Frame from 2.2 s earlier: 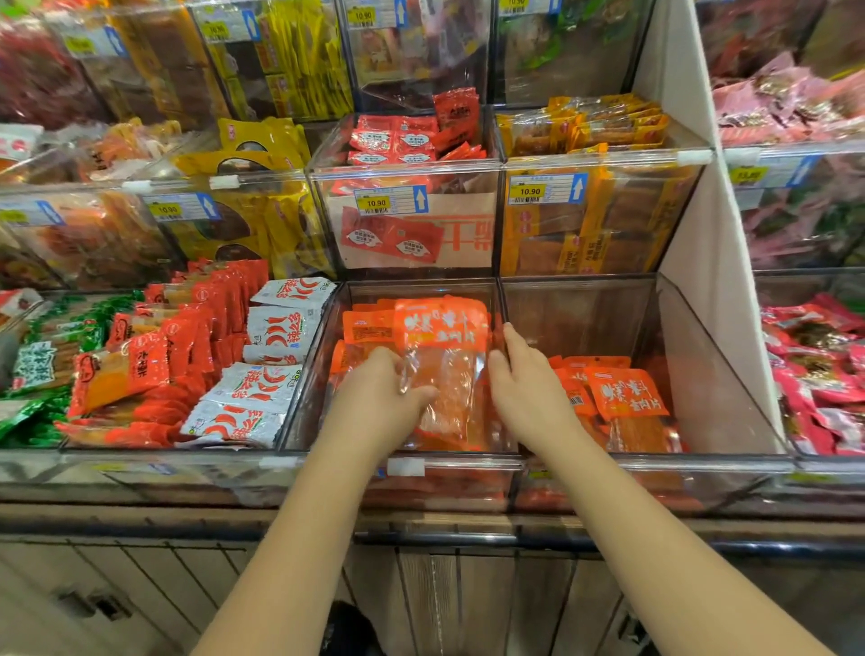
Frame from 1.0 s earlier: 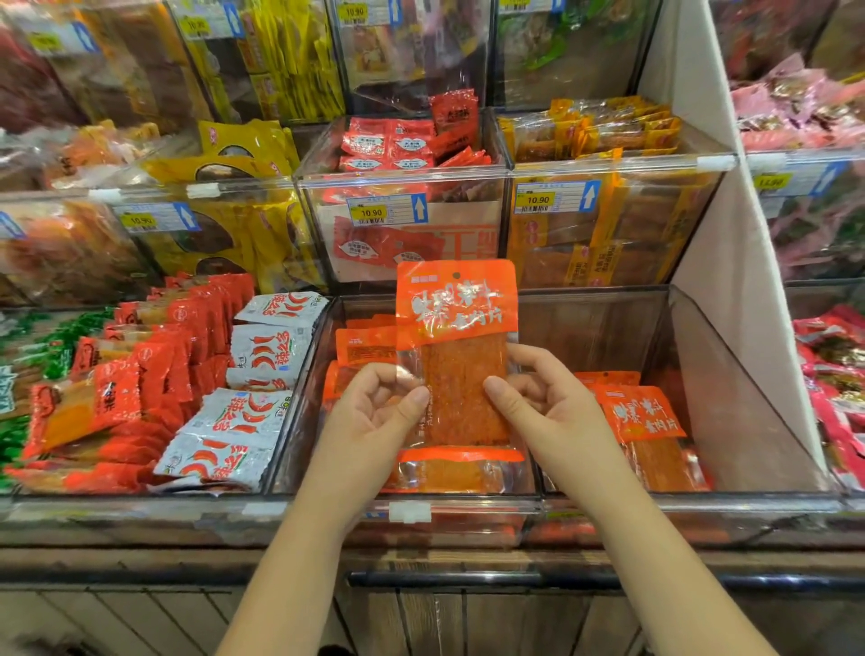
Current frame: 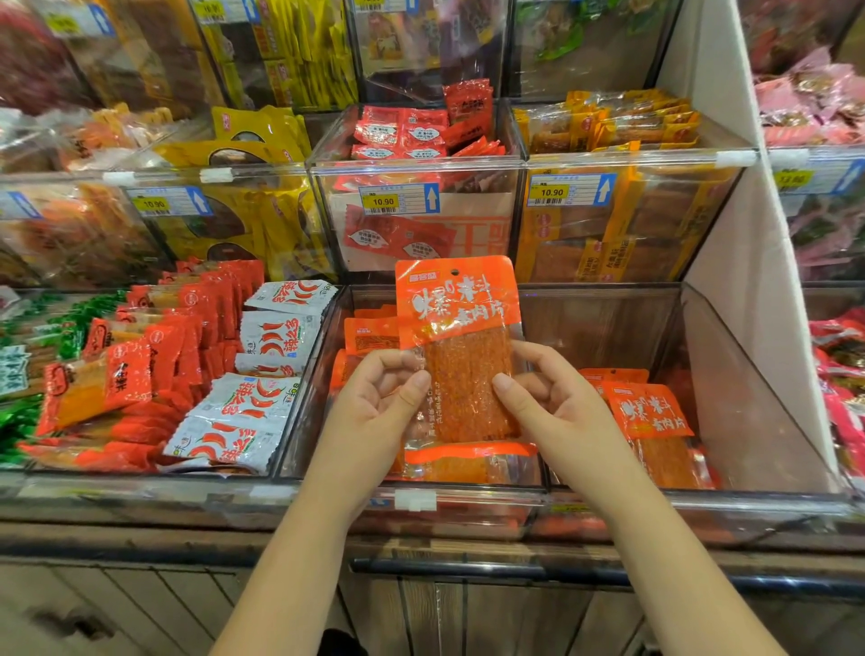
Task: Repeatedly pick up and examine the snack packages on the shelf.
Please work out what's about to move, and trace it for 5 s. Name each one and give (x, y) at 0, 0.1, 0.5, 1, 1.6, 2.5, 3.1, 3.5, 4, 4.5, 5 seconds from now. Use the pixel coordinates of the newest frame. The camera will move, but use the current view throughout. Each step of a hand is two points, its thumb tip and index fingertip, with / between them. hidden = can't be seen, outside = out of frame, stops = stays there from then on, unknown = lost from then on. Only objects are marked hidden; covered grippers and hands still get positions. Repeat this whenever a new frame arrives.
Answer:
orange snack packet: (464, 357) (466, 355) (442, 351) (450, 346) (456, 344) (630, 372) (629, 404) (633, 403) (640, 400) stops
orange snack packet: (370, 345) (370, 345) (370, 345) (370, 345) (370, 345) (370, 345) (370, 345) (370, 345) (397, 376) (471, 336) (482, 347)
left hand: (427, 377)/(424, 360) (428, 377)/(418, 352) (457, 394)/(455, 358) (422, 370)/(427, 340) (413, 368)/(422, 335) (634, 461)/(539, 354) (647, 476)/(544, 356) (427, 365)/(419, 357) (403, 379)/(351, 347) (452, 371)/(437, 337) (439, 356)/(459, 347)
right hand: (501, 379)/(500, 342) (503, 377)/(501, 341) (501, 379)/(479, 355) (495, 387)/(499, 373) (504, 377)/(509, 337) (625, 386)/(630, 363) (622, 392)/(634, 395) (575, 358)/(570, 351) (500, 379)/(524, 322) (502, 358)/(499, 346) (515, 366)/(505, 365)

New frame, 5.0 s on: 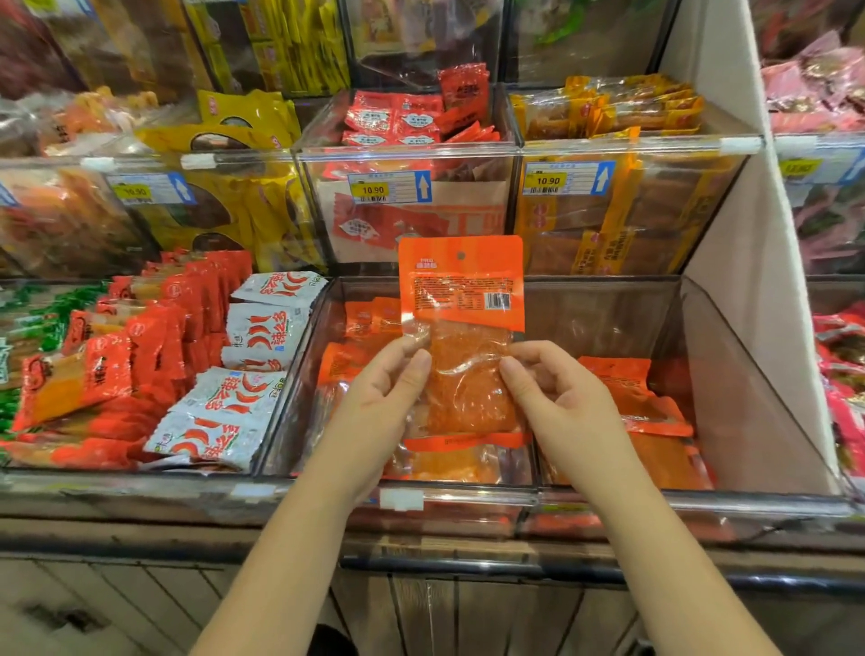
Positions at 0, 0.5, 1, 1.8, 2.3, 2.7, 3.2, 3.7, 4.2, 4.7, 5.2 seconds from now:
orange snack packet: (462, 344) (470, 345) (472, 328) (470, 331) (465, 330) (466, 331) (472, 346) (653, 370) (627, 394) (647, 398) (647, 398)
left hand: (427, 351)/(448, 341) (416, 349)/(442, 336) (411, 352)/(428, 321) (430, 373)/(442, 341) (416, 368)/(429, 335) (421, 368)/(433, 334) (433, 372)/(428, 335) (620, 464)/(547, 363) (635, 478)/(540, 364) (449, 333)/(446, 332) (471, 364)/(431, 328)
right hand: (505, 362)/(496, 360) (510, 361)/(496, 360) (508, 366)/(493, 353) (507, 365)/(524, 306) (516, 365)/(533, 296) (518, 368)/(532, 299) (480, 401)/(489, 316) (645, 378)/(641, 357) (605, 397)/(629, 390) (515, 359)/(520, 325) (486, 381)/(519, 321)

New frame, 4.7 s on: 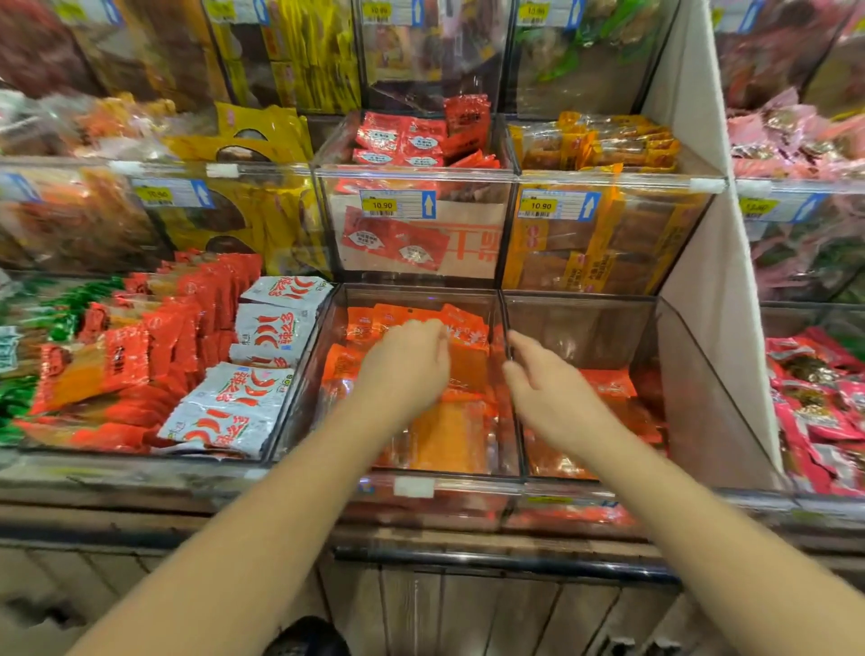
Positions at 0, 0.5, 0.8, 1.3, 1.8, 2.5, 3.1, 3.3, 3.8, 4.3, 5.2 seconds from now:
orange snack packet: (465, 349) (468, 347) (465, 347) (464, 329) (463, 342) (473, 342) (494, 331) (486, 320) (476, 334) (478, 334) (590, 330)
left hand: (449, 338)/(445, 338) (466, 369)/(429, 335) (453, 356)/(428, 333) (440, 354)/(428, 331) (424, 361)/(432, 353) (425, 356)/(437, 347) (448, 373)/(446, 347) (492, 400)/(475, 348) (436, 375)/(448, 347) (439, 380)/(445, 346) (474, 398)/(474, 368)
right hand: (508, 364)/(512, 335) (480, 384)/(512, 331) (481, 383)/(509, 331) (500, 353)/(511, 320) (503, 368)/(494, 360) (512, 372)/(504, 365) (520, 364)/(515, 358) (504, 375)/(487, 359) (514, 366)/(509, 347) (519, 364)/(509, 351) (611, 345)/(602, 297)

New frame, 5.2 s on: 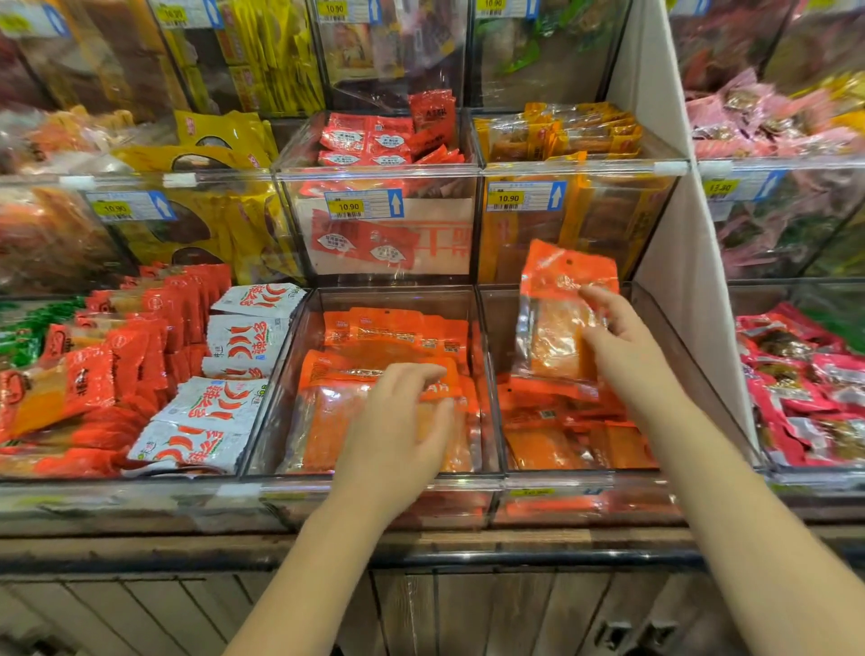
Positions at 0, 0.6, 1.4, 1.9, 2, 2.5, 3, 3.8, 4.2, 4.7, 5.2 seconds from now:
orange snack packet: (562, 319) (587, 384) stops
orange snack packet: (385, 339) (385, 339) (385, 339) (390, 335) (391, 329) (417, 317) (446, 336) (444, 326) (450, 318) (434, 308) (448, 326)
left hand: (450, 397)/(449, 366) (586, 455)/(505, 352) (381, 340)/(353, 320) (397, 356)/(349, 321) (392, 348)/(351, 317) (421, 344)/(374, 291) (411, 357)/(425, 356) (407, 360)/(421, 344) (415, 367)/(405, 332) (418, 359)/(421, 337) (410, 368)/(407, 331)
right hand: (586, 333)/(574, 286) (521, 402)/(530, 391) (455, 349)/(480, 315) (443, 364)/(485, 313) (447, 364)/(484, 315) (462, 346)/(455, 338) (487, 351)/(473, 356) (494, 351)/(472, 356) (490, 353)/(476, 343) (486, 355)/(486, 322) (495, 357)/(485, 322)

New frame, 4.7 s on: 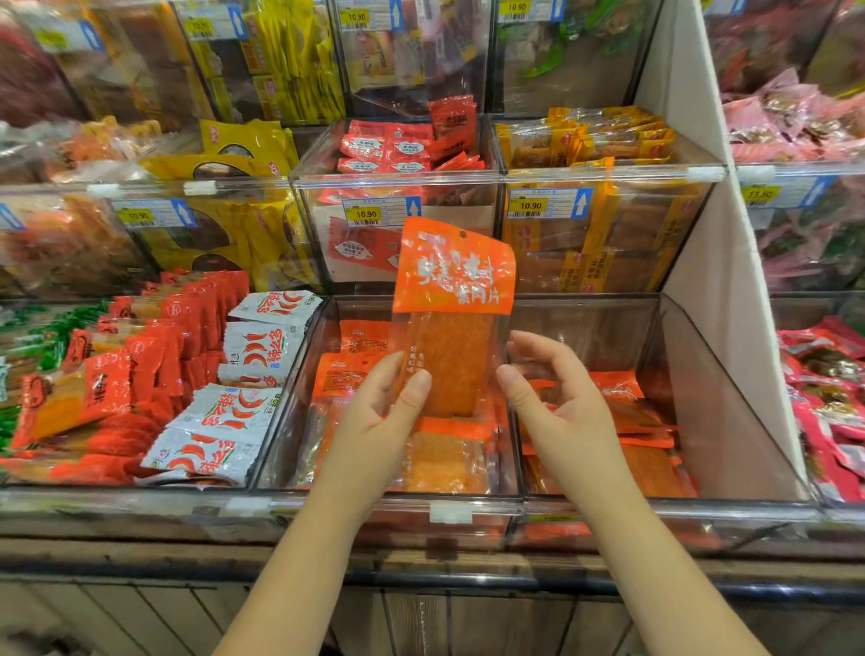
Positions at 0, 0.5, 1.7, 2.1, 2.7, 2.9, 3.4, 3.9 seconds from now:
orange snack packet: (450, 329) (464, 349) (480, 385) (586, 439) (570, 436) (547, 448) stops
orange snack packet: (333, 404) (333, 404) (333, 404) (333, 404) (333, 404) (333, 404) (348, 421) (396, 353)
left hand: (433, 374)/(436, 350) (425, 383)/(422, 343) (440, 391)/(430, 365) (605, 476)/(520, 369) (617, 491)/(523, 377) (498, 422)/(488, 382) (375, 431)/(321, 394) (412, 358)/(387, 360)
right hand: (505, 372)/(505, 336) (515, 373)/(504, 336) (484, 391)/(497, 329) (592, 472)/(593, 409) (596, 474)/(586, 438) (563, 437)/(566, 418) (469, 391)/(508, 335) (489, 344)/(478, 338)

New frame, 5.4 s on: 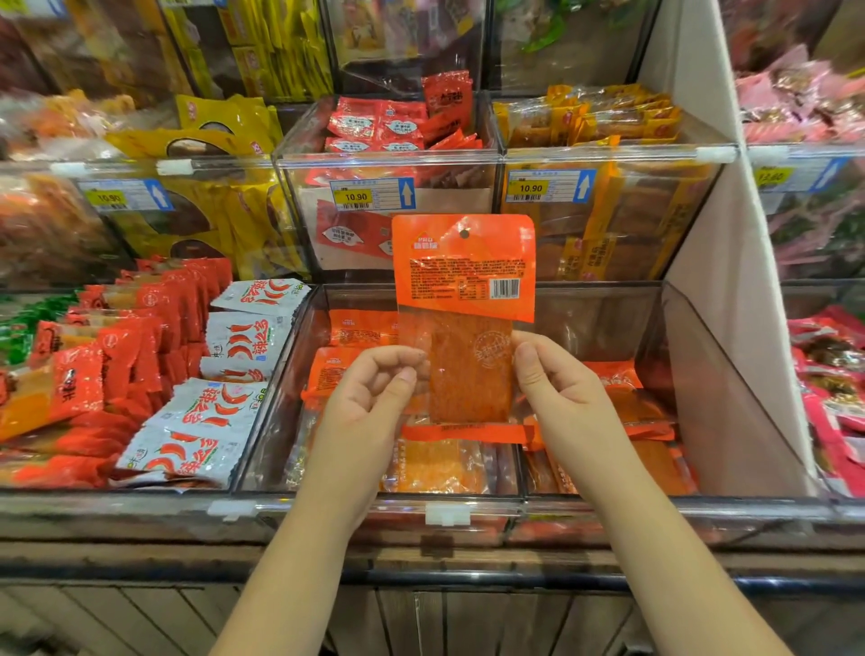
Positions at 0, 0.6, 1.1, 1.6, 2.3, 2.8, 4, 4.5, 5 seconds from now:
orange snack packet: (466, 329) (448, 328) (470, 332) (469, 336) (480, 351) (632, 369) (644, 436) stops
orange snack packet: (326, 399) (326, 399) (326, 399) (326, 399) (326, 399) (326, 399) (326, 399) (336, 431) (339, 367)
left hand: (410, 374)/(425, 359) (474, 394)/(468, 351) (428, 377)/(433, 347) (430, 382)/(436, 360) (432, 386)/(448, 366) (568, 442)/(517, 366) (366, 404)/(334, 382) (374, 430)/(313, 378) (394, 357)/(371, 341)
right hand: (523, 345)/(486, 337) (518, 349)/(484, 333) (507, 360)/(521, 308) (518, 354)/(493, 352) (517, 352)/(540, 297) (612, 386)/(615, 340) (511, 375)/(507, 353) (483, 363)/(505, 312) (494, 339)/(487, 317)

